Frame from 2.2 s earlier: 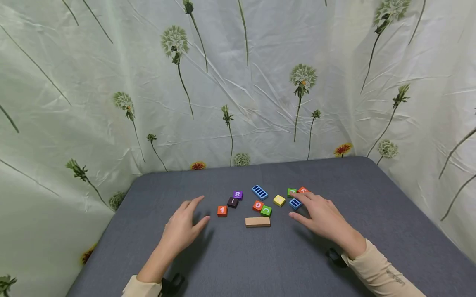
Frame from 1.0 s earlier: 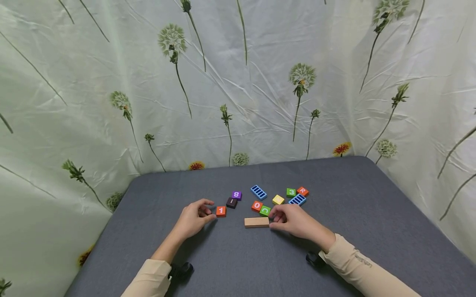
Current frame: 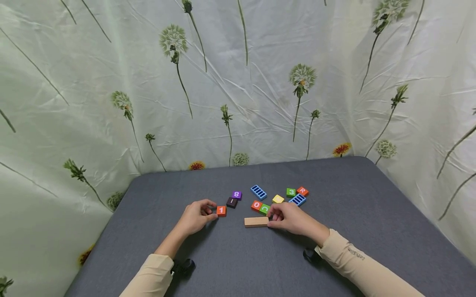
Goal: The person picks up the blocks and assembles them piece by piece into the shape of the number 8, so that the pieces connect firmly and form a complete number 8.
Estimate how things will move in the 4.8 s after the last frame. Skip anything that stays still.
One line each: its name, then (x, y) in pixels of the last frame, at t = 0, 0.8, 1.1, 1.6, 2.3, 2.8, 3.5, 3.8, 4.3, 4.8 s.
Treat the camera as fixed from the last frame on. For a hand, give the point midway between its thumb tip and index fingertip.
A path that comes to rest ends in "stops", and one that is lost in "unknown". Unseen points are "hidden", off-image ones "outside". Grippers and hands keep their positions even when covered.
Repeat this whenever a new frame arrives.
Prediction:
orange tile with number 1: (221, 211) (222, 211) (224, 212) (233, 215) (239, 218) stops
left hand: (214, 213) (216, 213) (218, 215) (227, 218) (233, 221) stops
right hand: (266, 224) (267, 225) (267, 224) (267, 226) (267, 227) (266, 227) (267, 226) (266, 222) (261, 215) (258, 207)

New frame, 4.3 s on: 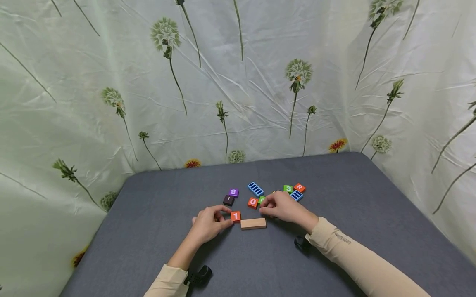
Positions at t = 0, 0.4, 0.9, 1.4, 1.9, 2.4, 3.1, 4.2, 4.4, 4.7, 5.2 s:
orange tile with number 0: (253, 202) (253, 202) (253, 202) (255, 203) (253, 204) (253, 204) (256, 206) (264, 210) (266, 211) stops
right hand: (258, 213) (255, 205) (253, 206) (255, 207) (254, 207) (254, 207) (259, 208) (266, 212) (267, 213) stops

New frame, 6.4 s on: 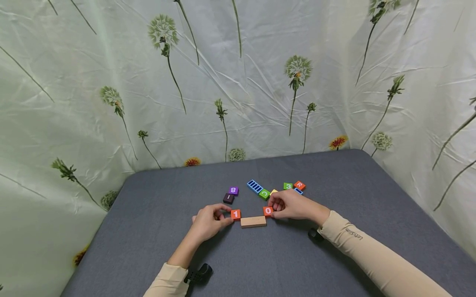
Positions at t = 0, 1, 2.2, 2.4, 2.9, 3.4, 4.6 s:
dark tile with letter I: (228, 198) (228, 198) (229, 199) (229, 199) (227, 200) (226, 204) (234, 229)
left hand: (230, 217) (224, 202) (224, 201) (224, 202) (222, 203) (221, 206) (230, 233)

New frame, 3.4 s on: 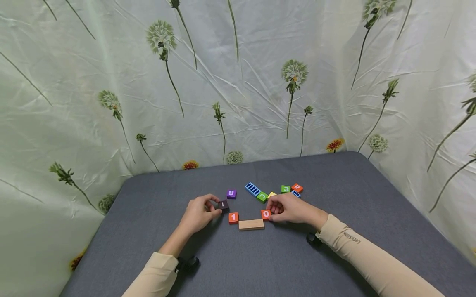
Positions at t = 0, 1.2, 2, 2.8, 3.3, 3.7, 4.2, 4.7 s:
dark tile with letter I: (224, 206) (232, 231) (234, 234) stops
left hand: (219, 209) (228, 236) (230, 239) stops
right hand: (268, 217) (268, 217) (268, 217) (267, 217) (267, 217) (269, 212) (285, 194) (296, 188)

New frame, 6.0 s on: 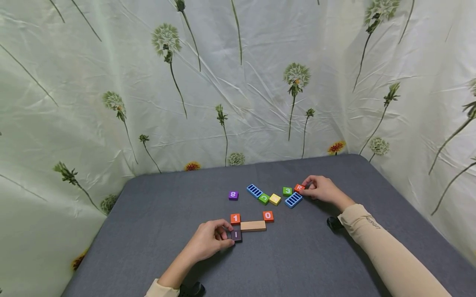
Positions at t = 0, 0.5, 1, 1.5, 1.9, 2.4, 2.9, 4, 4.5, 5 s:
orange tile with letter R: (299, 189) (300, 189) (302, 189) (297, 192) (290, 200) (284, 211) (281, 222) (273, 233) stops
right hand: (301, 191) (303, 192) (304, 193) (300, 195) (293, 204) (287, 216) (285, 227) (276, 236) stops

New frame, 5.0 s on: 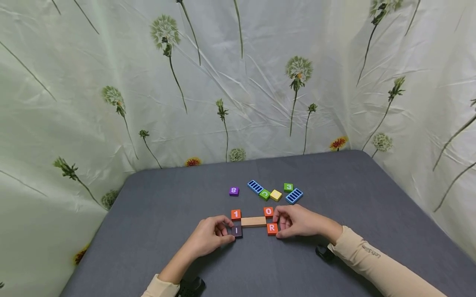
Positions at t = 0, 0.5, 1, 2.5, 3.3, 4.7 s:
left hand: (232, 236) (232, 236) (232, 236) (229, 199) (232, 195) (232, 193)

